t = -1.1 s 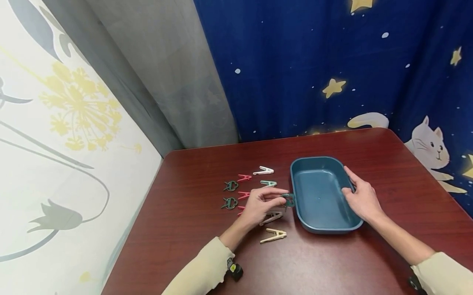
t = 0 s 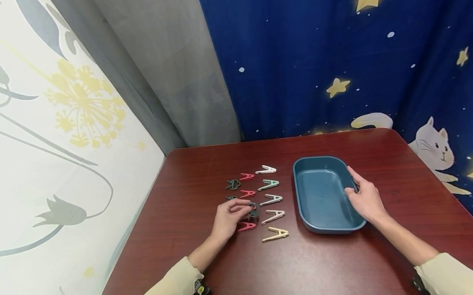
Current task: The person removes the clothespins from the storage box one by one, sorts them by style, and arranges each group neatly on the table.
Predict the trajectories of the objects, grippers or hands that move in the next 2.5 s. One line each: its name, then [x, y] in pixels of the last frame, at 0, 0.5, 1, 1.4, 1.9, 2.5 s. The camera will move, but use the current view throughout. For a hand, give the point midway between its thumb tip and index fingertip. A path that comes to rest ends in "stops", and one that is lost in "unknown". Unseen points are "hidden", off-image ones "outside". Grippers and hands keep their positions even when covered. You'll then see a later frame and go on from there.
dark green ring-shaped clothespin: [252, 211] [238, 212] [231, 215] stops
left hand: [247, 207] [230, 208] [222, 214] stops

